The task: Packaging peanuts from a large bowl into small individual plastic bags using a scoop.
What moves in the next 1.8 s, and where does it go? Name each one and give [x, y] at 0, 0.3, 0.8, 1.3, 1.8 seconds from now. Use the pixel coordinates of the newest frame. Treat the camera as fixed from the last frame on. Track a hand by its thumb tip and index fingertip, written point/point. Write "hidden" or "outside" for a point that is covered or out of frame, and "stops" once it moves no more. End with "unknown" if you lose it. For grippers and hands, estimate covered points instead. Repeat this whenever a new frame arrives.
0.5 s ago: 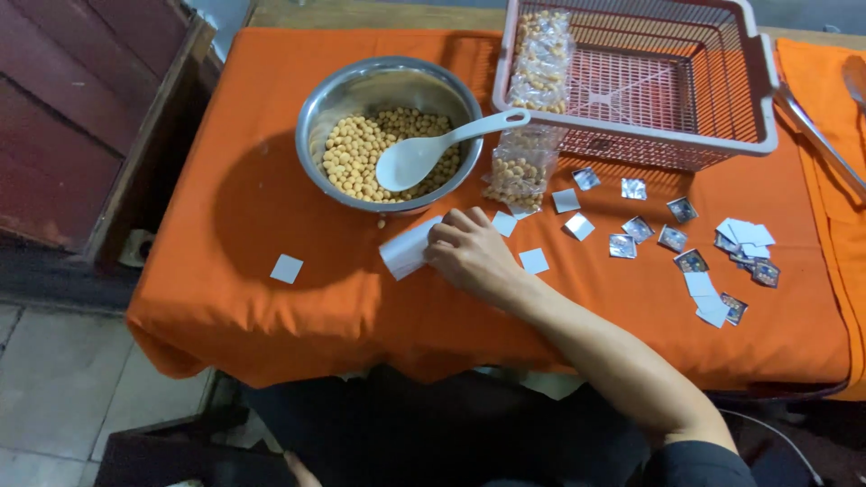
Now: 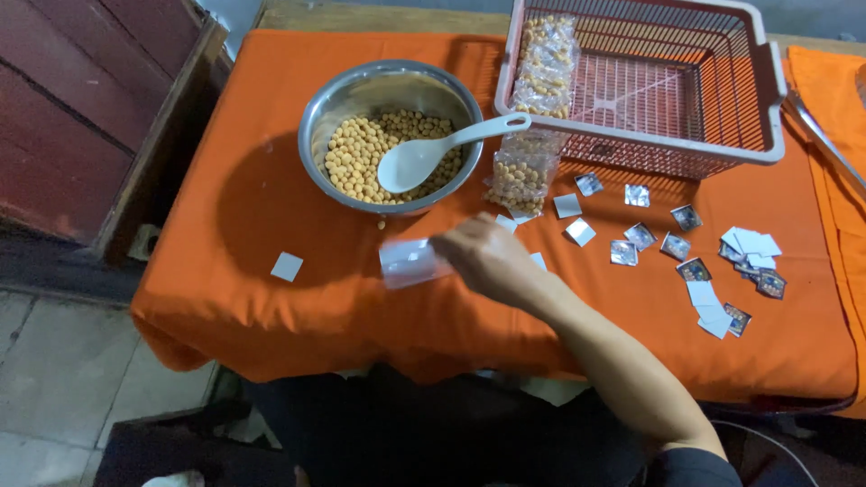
clear plastic bag strip: [413, 261] [419, 239] [427, 245] [469, 250] [458, 230]
right hand: [443, 252]/[437, 253] [485, 193]/[461, 194] [478, 213]/[467, 246] [504, 182]/[491, 213] [505, 181]/[502, 173]

